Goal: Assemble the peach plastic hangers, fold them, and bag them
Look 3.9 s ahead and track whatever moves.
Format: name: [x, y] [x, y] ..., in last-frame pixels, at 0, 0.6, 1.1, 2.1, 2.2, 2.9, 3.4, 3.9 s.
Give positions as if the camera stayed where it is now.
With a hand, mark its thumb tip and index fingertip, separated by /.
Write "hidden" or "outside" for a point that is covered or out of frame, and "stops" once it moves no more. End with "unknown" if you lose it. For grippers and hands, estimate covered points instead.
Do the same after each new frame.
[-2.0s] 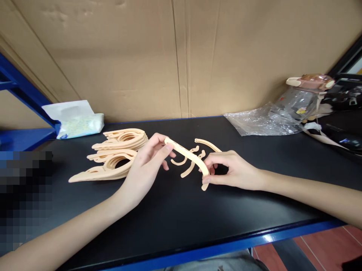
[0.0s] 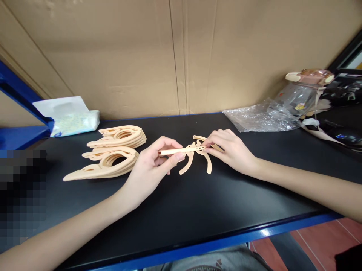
peach plastic hanger arm: [182, 151] [176, 157] [178, 155] [174, 163] [176, 163] [169, 158] [170, 155] [169, 159]
peach plastic hanger hook: [177, 153] [177, 153] [177, 145] [192, 120] [202, 126] [195, 137] [197, 135] [197, 134]
left hand: [186, 154]/[182, 154] [175, 147]/[175, 151] [181, 155]/[181, 165] [187, 160]/[174, 171] [188, 160]/[177, 170] [186, 161]/[180, 168] [189, 161]/[186, 166] [190, 164]/[188, 167]
right hand: [205, 147]/[206, 148] [185, 146]/[184, 143] [169, 142]/[174, 142] [191, 138]/[189, 137] [195, 143]/[192, 142] [196, 156]/[186, 131] [198, 155]/[188, 131] [199, 154]/[187, 131]

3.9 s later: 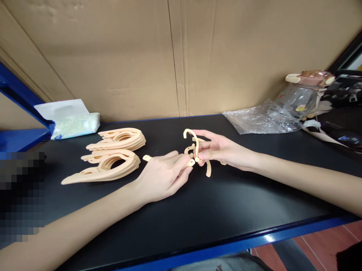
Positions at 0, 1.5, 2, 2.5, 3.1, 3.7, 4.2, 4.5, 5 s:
peach plastic hanger arm: [168, 162] [168, 160] [168, 162] [167, 163] [166, 161] [165, 160] [161, 181] [163, 181] [165, 186]
peach plastic hanger hook: [195, 138] [196, 140] [197, 141] [199, 139] [191, 129] [191, 129] [178, 135] [181, 137] [189, 143]
peach plastic hanger arm: [215, 152] [215, 152] [215, 152] [215, 152] [215, 152] [215, 141] [212, 141] [205, 150] [204, 162]
left hand: [189, 167]/[187, 170] [192, 166]/[188, 164] [193, 167]/[186, 168] [191, 166]/[187, 163] [180, 155]/[181, 148] [180, 155]/[184, 146] [189, 158]/[186, 153] [187, 152]/[190, 159] [191, 159]/[197, 158]
right hand: [198, 157]/[186, 134] [195, 158]/[192, 142] [193, 166]/[196, 154] [193, 162]/[197, 152] [209, 138]/[210, 138] [214, 139]/[213, 141] [207, 136]/[212, 146] [202, 152]/[213, 157] [199, 170]/[204, 165]

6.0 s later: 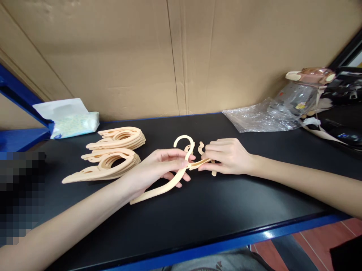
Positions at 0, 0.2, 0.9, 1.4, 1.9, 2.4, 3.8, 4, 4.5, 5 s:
peach plastic hanger arm: [163, 188] [163, 188] [165, 183] [170, 178] [173, 174] [178, 147] [198, 135] [200, 133] [201, 135] [200, 138]
peach plastic hanger hook: [188, 142] [186, 141] [182, 139] [183, 137] [182, 135] [196, 119] [220, 116] stops
peach plastic hanger arm: [204, 162] [204, 162] [203, 161] [204, 159] [204, 156] [211, 137] [247, 145] stops
small curved peach hanger end piece: [192, 157] [192, 157] [192, 157] [192, 157] [192, 157] [192, 157] [192, 157] [191, 157] [189, 155] [182, 162]
left hand: [193, 163]/[198, 158] [193, 163]/[195, 160] [192, 159]/[193, 158] [192, 158]/[195, 157] [193, 158]/[196, 154] [182, 152]/[185, 144] [190, 161]/[180, 140] [190, 166]/[190, 156] [172, 163]/[184, 152] [175, 163]/[174, 163]
right hand: [199, 169]/[206, 161] [198, 169]/[207, 162] [198, 166]/[210, 163] [197, 164]/[211, 164] [197, 158]/[214, 161] [203, 134]/[212, 140] [203, 138]/[201, 137] [205, 135]/[203, 135] [205, 137]/[203, 137] [205, 140]/[204, 140]

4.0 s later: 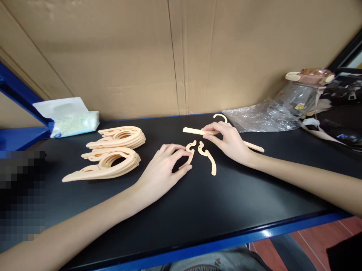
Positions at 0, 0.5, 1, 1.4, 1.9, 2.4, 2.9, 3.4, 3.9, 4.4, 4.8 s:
peach plastic hanger arm: [200, 132] [201, 134] [200, 137] [202, 141] [201, 141] [201, 145] [201, 154] stops
peach plastic hanger hook: [222, 117] [222, 118] [220, 118] [221, 116] [220, 117] [215, 119] [209, 123] stops
peach plastic hanger arm: [248, 145] [248, 145] [246, 144] [245, 141] [244, 140] [239, 138] [235, 138] stops
small curved peach hanger end piece: [191, 156] [189, 154] [182, 161] [185, 166] [186, 164] [181, 155] [179, 160] [180, 160] [180, 160] [182, 161] hidden
left hand: [190, 165]/[190, 155] [172, 163]/[184, 151] [175, 162]/[174, 162] [189, 169]/[177, 167] [179, 164]/[179, 168] [178, 156]/[175, 164] [187, 163]/[177, 165] [185, 163]/[176, 165] [186, 163]/[176, 163] [187, 165]/[176, 164] [186, 165]/[174, 167]
right hand: [205, 135]/[203, 134] [205, 136]/[203, 136] [205, 140]/[204, 140] [204, 143]/[207, 144] [202, 144]/[206, 145] [203, 149]/[206, 148] [203, 156]/[207, 155] [199, 160]/[206, 155] stops

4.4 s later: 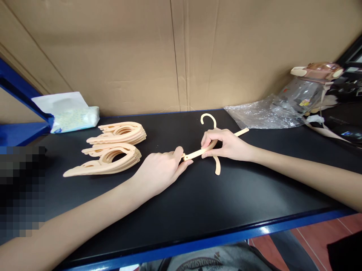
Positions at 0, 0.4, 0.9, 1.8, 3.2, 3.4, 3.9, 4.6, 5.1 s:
peach plastic hanger arm: [201, 151] [202, 151] [201, 152] [201, 151] [198, 155] [197, 154] [190, 142] [183, 147] [177, 145]
peach plastic hanger hook: [211, 118] [211, 119] [210, 119] [212, 120] [207, 125] [207, 126] [204, 129] [193, 138] [188, 139]
peach plastic hanger arm: [236, 134] [237, 134] [235, 134] [238, 135] [237, 136] [237, 136] [221, 133] [216, 141] [208, 150]
small curved peach hanger end piece: [183, 157] hidden hidden [161, 142] [189, 152] [189, 151] hidden hidden [176, 136]
left hand: [188, 161]/[177, 161] [187, 161]/[175, 163] [187, 161]/[176, 165] [178, 157]/[185, 151] [191, 161]/[192, 152] [190, 159]/[192, 151] [174, 144]/[181, 140] [175, 147]/[180, 144] [183, 151]/[184, 145]
right hand: [201, 157]/[207, 151] [201, 158]/[207, 152] [202, 159]/[208, 152] [202, 157]/[207, 151] [200, 158]/[202, 153] [200, 157]/[202, 150] [207, 140]/[207, 130] [203, 151]/[201, 149] [209, 149]/[193, 153]

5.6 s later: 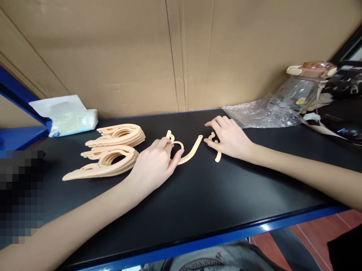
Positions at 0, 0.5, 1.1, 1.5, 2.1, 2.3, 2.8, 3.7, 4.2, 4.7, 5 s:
peach plastic hanger arm: [169, 147] [178, 147] [182, 145] [182, 144] [183, 142] [185, 140] [178, 138] [179, 135] [180, 136] [176, 137] [178, 133]
peach plastic hanger hook: [179, 145] [188, 152] hidden hidden hidden hidden hidden hidden hidden hidden [188, 144]
peach plastic hanger arm: [193, 151] [194, 153] [189, 158] [198, 158] [199, 156] [199, 157] [197, 156] [198, 158] [200, 159] [196, 157] [196, 160]
small curved peach hanger end piece: [172, 139] [185, 144] [192, 147] [194, 146] [196, 143] [196, 142] [189, 137] [188, 135] [189, 135] [186, 136] [184, 131]
small curved peach hanger end piece: [217, 147] [211, 140] [214, 139] [214, 148] [219, 151] [219, 152] [220, 153] [217, 157] [219, 160] [221, 156] [222, 154]
left hand: [179, 150]/[173, 150] [191, 164]/[185, 156] [179, 159]/[186, 157] [200, 159]/[198, 156] [200, 158]/[196, 158] [198, 157]/[195, 158] [197, 158]/[195, 161] [199, 158]/[200, 162] [201, 158]/[201, 163] [201, 157]/[203, 152] [189, 149]/[189, 135]
right hand: [207, 138]/[207, 129] [210, 140]/[210, 143] [209, 139]/[213, 141] [209, 147]/[207, 147] [211, 156]/[207, 157] [211, 156]/[207, 158] [210, 159]/[210, 156] [212, 157]/[210, 160] [210, 167]/[205, 157] [211, 162]/[209, 159] [213, 162]/[212, 161]

